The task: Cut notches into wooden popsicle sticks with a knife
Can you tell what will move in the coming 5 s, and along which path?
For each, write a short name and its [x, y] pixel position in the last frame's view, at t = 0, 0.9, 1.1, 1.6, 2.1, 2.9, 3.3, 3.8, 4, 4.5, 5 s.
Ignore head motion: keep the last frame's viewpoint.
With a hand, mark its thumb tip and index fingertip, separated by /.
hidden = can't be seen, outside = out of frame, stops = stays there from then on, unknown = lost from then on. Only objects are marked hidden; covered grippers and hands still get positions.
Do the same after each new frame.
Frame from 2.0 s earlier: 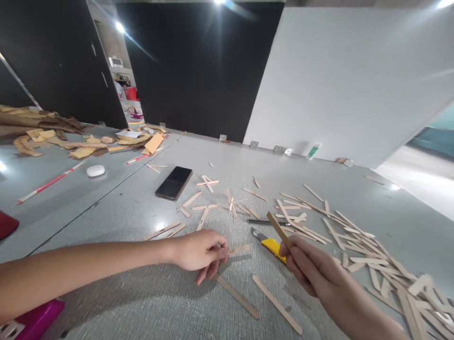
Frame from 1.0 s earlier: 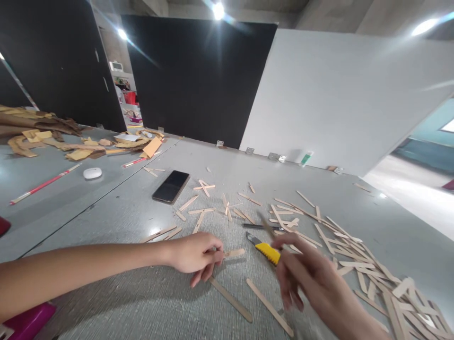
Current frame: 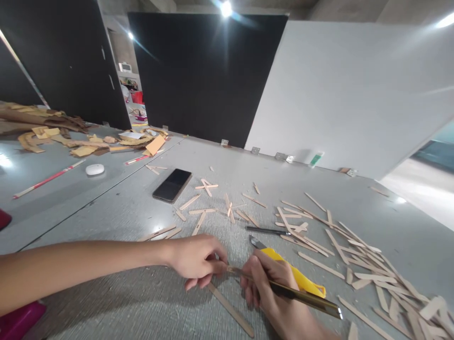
slim gold and black craft knife: [287, 292] [285, 302] [281, 296] [279, 303] [281, 283] [278, 268] [279, 258] [255, 247] [258, 249] [297, 271] [282, 291]
left hand: [224, 268]/[213, 279] [222, 270]/[210, 279] [222, 270]/[209, 280] [223, 269]/[211, 281] [228, 273]/[212, 280] [232, 270]/[216, 278] [232, 269]/[216, 277] [232, 269]/[217, 275] [230, 268]/[217, 276] [236, 269]/[216, 277] [228, 276]/[213, 282]
right hand: [245, 256]/[248, 285] [245, 260]/[249, 290] [240, 256]/[250, 288] [233, 260]/[248, 288] [239, 255]/[249, 275] [250, 271]/[240, 260] [283, 247]/[257, 222] [255, 246]/[245, 242] [256, 247]/[244, 240] [268, 248]/[264, 254] [253, 259]/[246, 285]

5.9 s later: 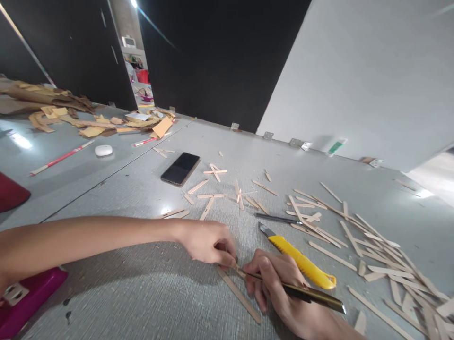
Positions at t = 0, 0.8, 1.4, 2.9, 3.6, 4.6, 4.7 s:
slim gold and black craft knife: [291, 290] hidden hidden [353, 288] [364, 301] [380, 306] [358, 300]
notched wooden popsicle stick: [236, 267] [238, 269] [237, 266] [261, 260] [261, 240] [255, 241] [250, 252]
left hand: [232, 266]/[217, 268] [235, 267]/[222, 271] [234, 265]/[223, 273] [259, 263]/[246, 283] [258, 251]/[244, 271] [253, 246]/[242, 264] [248, 251]/[238, 271]
right hand: [258, 257]/[251, 284] [243, 291]/[248, 312] [245, 290]/[246, 308] [305, 229]/[279, 261] [286, 233]/[273, 254] [322, 237]/[309, 242] [294, 244]/[287, 260]

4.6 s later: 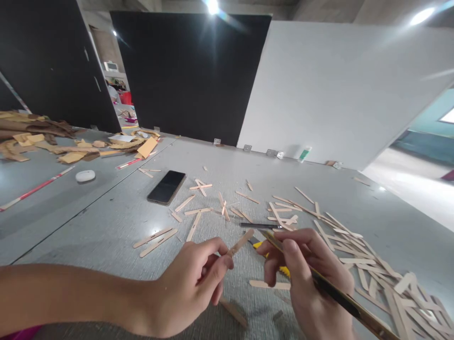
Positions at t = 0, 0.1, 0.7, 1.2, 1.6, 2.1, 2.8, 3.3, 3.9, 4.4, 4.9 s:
slim gold and black craft knife: [325, 286] [315, 286] [269, 274] [262, 266] [264, 283] [260, 277] [280, 274] [295, 285] [275, 264] [271, 278] [270, 283]
notched wooden popsicle stick: [235, 248] [234, 260] [226, 264] [227, 263] [227, 262] [226, 262] [226, 255] [236, 250] [225, 267] stops
left hand: [233, 253]/[226, 273] [231, 260]/[224, 281] [229, 266]/[216, 279] [230, 266]/[218, 281] [228, 266]/[218, 279] [223, 264]/[218, 280] [225, 258]/[218, 273] [234, 256]/[223, 277] [221, 269]/[216, 284] [225, 270]/[217, 283] [229, 269]/[220, 286]
right hand: [283, 237]/[276, 243] [266, 247]/[263, 262] [237, 247]/[245, 276] [233, 243]/[242, 270] [227, 260]/[240, 278] [227, 258]/[241, 279] [250, 250]/[252, 263] [262, 247]/[260, 240] [246, 243]/[246, 247] [233, 259]/[239, 273] [243, 252]/[237, 280]

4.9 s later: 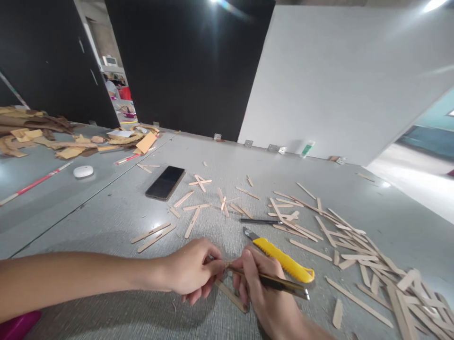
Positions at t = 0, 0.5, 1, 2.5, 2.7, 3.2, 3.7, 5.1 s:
slim gold and black craft knife: [270, 280] [266, 277] [260, 279] [266, 282] [261, 276] [266, 279] stops

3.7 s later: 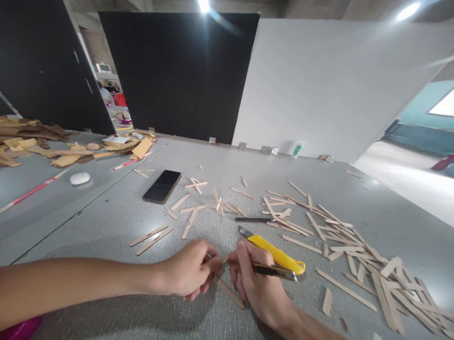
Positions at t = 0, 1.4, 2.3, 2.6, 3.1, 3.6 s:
slim gold and black craft knife: [261, 268] [260, 269] [258, 273] [254, 274] [276, 296] [240, 275]
notched wooden popsicle stick: [223, 261] [223, 261] [223, 260] [223, 260] [223, 249] [228, 231]
left hand: [226, 261]/[216, 278] [224, 261]/[218, 279] [226, 261]/[218, 278] [227, 261]/[219, 278] [227, 245]/[216, 263] [217, 238]/[214, 270]
right hand: [234, 240]/[232, 270] [234, 240]/[230, 268] [230, 244]/[232, 272] [224, 251]/[228, 273] [242, 251]/[239, 269] [234, 253]/[221, 251]

